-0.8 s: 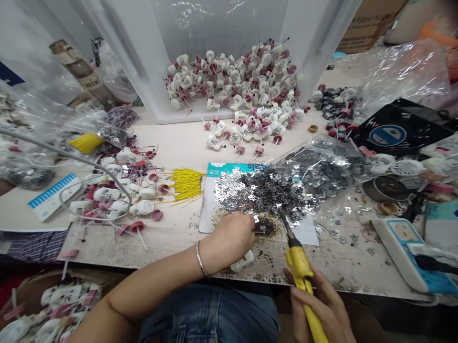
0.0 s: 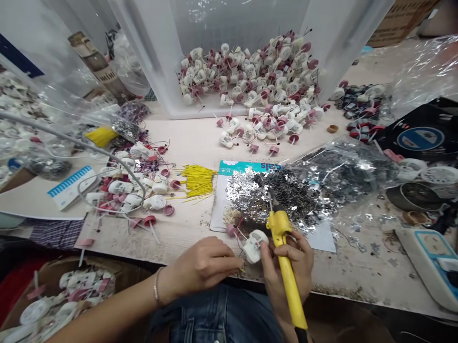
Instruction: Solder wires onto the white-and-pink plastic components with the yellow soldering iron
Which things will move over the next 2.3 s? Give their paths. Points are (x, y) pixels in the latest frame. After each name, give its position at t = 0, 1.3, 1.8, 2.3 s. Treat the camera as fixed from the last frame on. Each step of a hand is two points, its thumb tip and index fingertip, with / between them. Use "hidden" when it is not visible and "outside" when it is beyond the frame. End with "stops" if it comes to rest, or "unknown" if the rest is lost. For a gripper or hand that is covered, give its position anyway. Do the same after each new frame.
yellow soldering iron: (284, 255) hidden hidden (292, 296)
left hand: (236, 262)/(244, 261) (235, 255)/(237, 262) stops

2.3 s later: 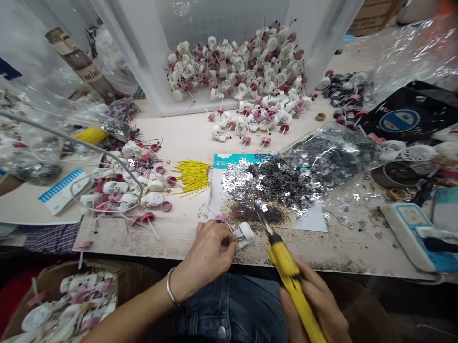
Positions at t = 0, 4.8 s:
yellow soldering iron: (288, 272) (284, 254)
right hand: (282, 289)/(292, 278) (285, 260)/(282, 268)

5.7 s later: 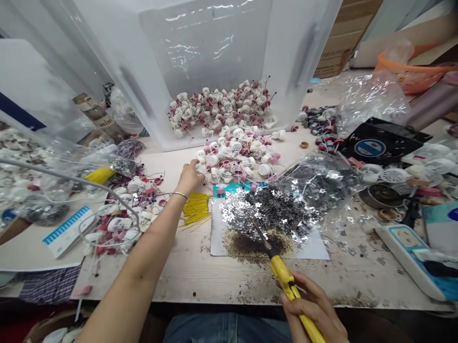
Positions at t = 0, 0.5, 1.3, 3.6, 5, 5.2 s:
yellow soldering iron: (286, 281) (272, 268) (266, 276) hidden (269, 289) (267, 290)
white-and-pink plastic component: (201, 169) (229, 262) (240, 264) (249, 264) (234, 268) (232, 268)
left hand: (203, 176)/(199, 162) (223, 267)/(233, 235) (223, 292)/(227, 296) (246, 274)/(244, 272) (228, 241)/(228, 244) (228, 241)/(228, 245)
right hand: (283, 298)/(286, 311) (254, 272)/(267, 281) (249, 280)/(255, 285) unknown

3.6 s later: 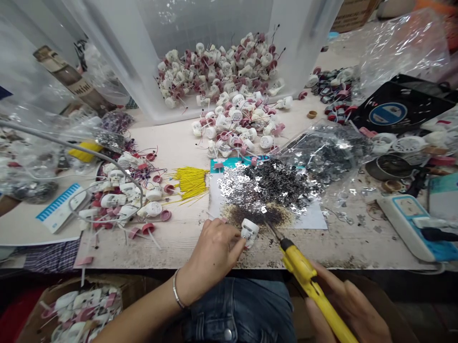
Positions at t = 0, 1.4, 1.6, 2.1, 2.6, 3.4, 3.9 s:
yellow soldering iron: hidden (266, 255) (264, 256) (270, 244) (279, 238) (251, 220) hidden
white-and-pink plastic component: (248, 232) (231, 237) (229, 237) (232, 237) (238, 244) stops
left hand: (244, 242)/(241, 242) (225, 214)/(225, 217) (225, 214)/(225, 218) (225, 214)/(225, 220) (217, 204)/(218, 207) (203, 196)/(208, 196) (240, 218)/(241, 221)

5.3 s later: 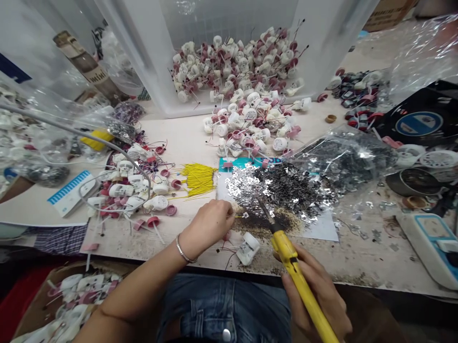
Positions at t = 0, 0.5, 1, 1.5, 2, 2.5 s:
yellow soldering iron: (292, 265) (280, 269) (279, 266) (294, 261) (263, 247) (277, 239)
white-and-pink plastic component: (248, 249) (248, 249) (248, 249) (248, 249) (241, 248) (251, 234)
short yellow wire: (235, 212) (241, 218) (242, 216) (237, 219) (236, 217) (242, 243)
left hand: (231, 218)/(231, 224) (237, 218)/(237, 225) (236, 217)/(236, 225) (234, 222)/(234, 228) (240, 218)/(245, 216) (246, 250)/(250, 251)
right hand: (281, 273)/(287, 261) (287, 288)/(283, 270) (288, 283)/(279, 265) (282, 268)/(287, 263) (255, 248)/(256, 256) (258, 238)/(268, 242)

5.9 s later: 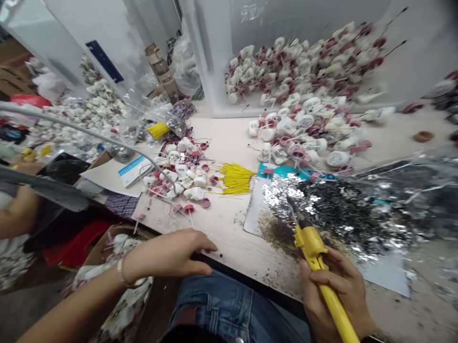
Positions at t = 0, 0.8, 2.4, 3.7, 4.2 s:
yellow soldering iron: (317, 265) hidden (300, 257) hidden hidden
white-and-pink plastic component: hidden (267, 141) (278, 247) (287, 243) (286, 243)
left hand: (208, 273)/(218, 255) (269, 150)/(276, 137) (251, 236)/(254, 236) (274, 247)/(278, 254) (275, 247)/(277, 255)

